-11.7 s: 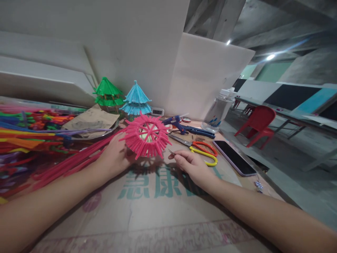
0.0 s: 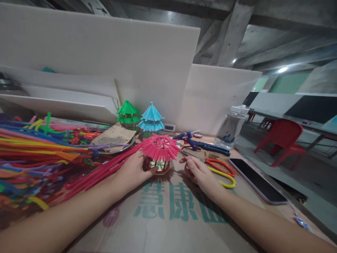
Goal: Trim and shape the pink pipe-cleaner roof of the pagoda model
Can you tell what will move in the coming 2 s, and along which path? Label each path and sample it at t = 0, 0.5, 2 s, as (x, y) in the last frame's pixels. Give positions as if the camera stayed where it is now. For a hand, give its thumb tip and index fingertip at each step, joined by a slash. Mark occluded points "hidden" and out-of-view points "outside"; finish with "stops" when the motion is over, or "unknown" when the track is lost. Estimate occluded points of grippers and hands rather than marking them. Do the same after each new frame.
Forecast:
right hand: (185, 157)/(180, 164) (187, 157)/(182, 166) (191, 162)/(184, 159)

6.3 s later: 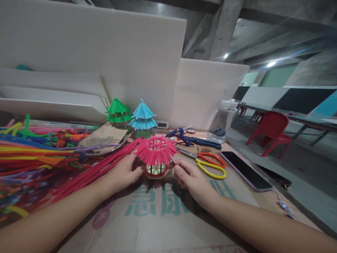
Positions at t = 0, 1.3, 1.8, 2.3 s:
right hand: (171, 164)/(168, 169) (172, 165)/(168, 176) (167, 169)/(169, 178) (167, 168)/(170, 178)

